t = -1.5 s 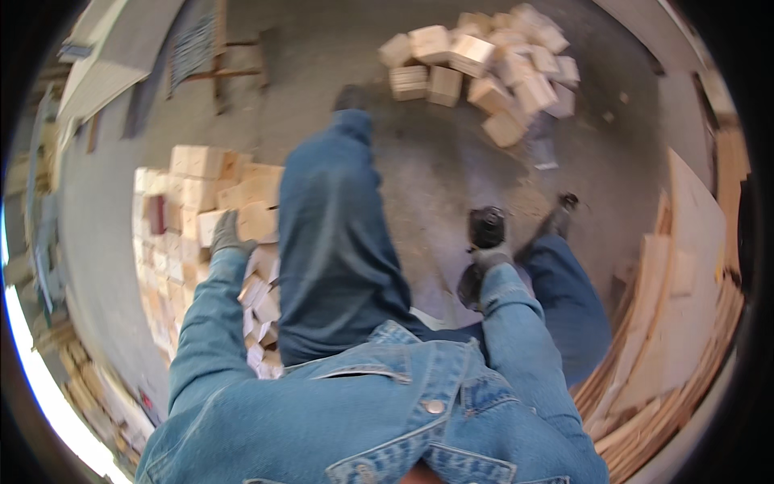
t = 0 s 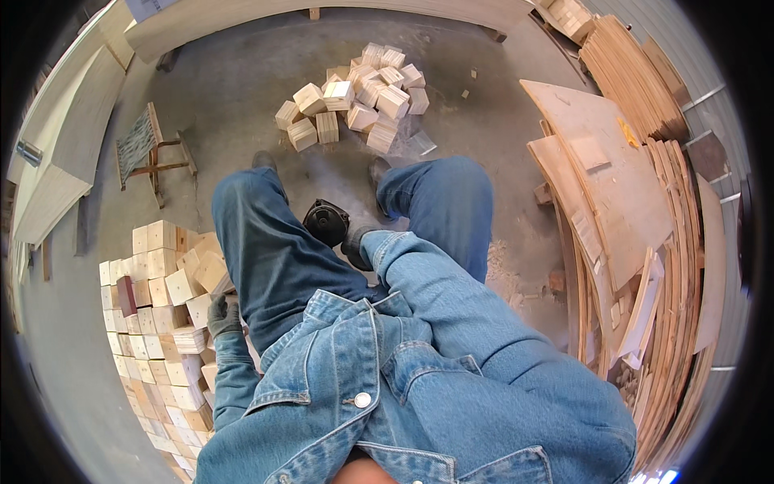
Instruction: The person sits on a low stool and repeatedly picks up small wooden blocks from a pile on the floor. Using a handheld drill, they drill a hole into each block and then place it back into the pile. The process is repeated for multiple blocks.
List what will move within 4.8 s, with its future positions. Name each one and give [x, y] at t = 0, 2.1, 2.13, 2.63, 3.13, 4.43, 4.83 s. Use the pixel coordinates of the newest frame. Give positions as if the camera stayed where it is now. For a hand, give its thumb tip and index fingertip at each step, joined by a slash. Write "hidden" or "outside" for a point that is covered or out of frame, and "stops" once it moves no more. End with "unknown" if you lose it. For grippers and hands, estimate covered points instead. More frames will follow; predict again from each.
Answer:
black handheld drill: [329, 224] [369, 228] [367, 227] [378, 210] [414, 202] [412, 197] [399, 187]
pale green plastic stool: [381, 284] [381, 284] [381, 284] [381, 284] [381, 284] [383, 297] [388, 247]
left hand: [234, 304]/[222, 295] [242, 294]/[237, 288] [242, 293]/[237, 288] [178, 251]/[170, 247] [316, 184]/[315, 159] [368, 295]/[360, 298] [373, 236]/[370, 234]
right hand: [351, 245]/[346, 228] [378, 247]/[376, 237] [378, 247]/[377, 237] [383, 230]/[389, 224] [402, 218]/[409, 218] [406, 210]/[407, 209] [399, 209]/[403, 208]

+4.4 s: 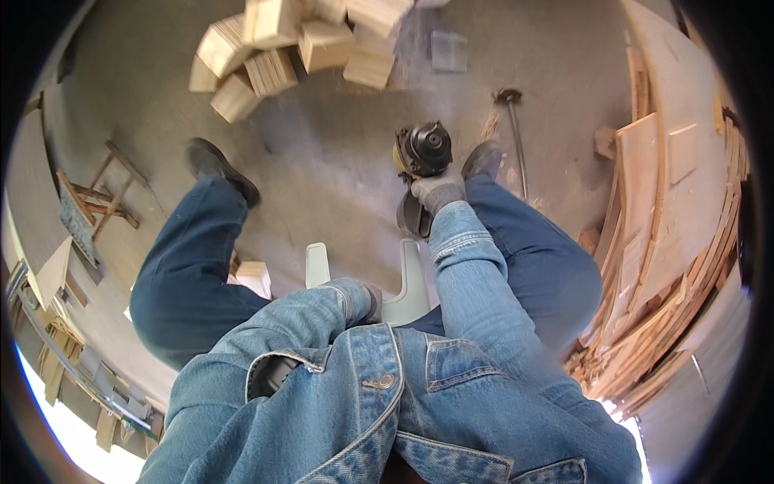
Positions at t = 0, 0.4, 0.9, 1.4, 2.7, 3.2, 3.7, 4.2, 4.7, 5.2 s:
black handheld drill: [423, 155] [404, 128] [390, 126] [402, 139] [410, 143] [411, 158] [416, 156] [417, 147] [421, 152] [420, 138]
pale green plastic stool: [389, 305] [389, 273] [362, 290] stops
small wooden block: [272, 21] [272, 21] [272, 21] [272, 21] [272, 21] [272, 21] [269, 26] [328, 129] [367, 123] [360, 130]
left hand: [373, 320]/[365, 309] [369, 266]/[366, 245] [324, 348]/[311, 310] [345, 320]/[345, 288] [281, 116]/[255, 78] [281, 31]/[240, 10] [277, 38]/[238, 12] [325, 151]/[311, 102] [357, 146]/[359, 100] [291, 118]/[280, 84]
right hand: [415, 181]/[416, 173] [404, 166]/[412, 156] [401, 159]/[408, 153] [396, 174]/[411, 165] [401, 172]/[409, 163] [404, 183]/[407, 173] [408, 184]/[412, 175] stops

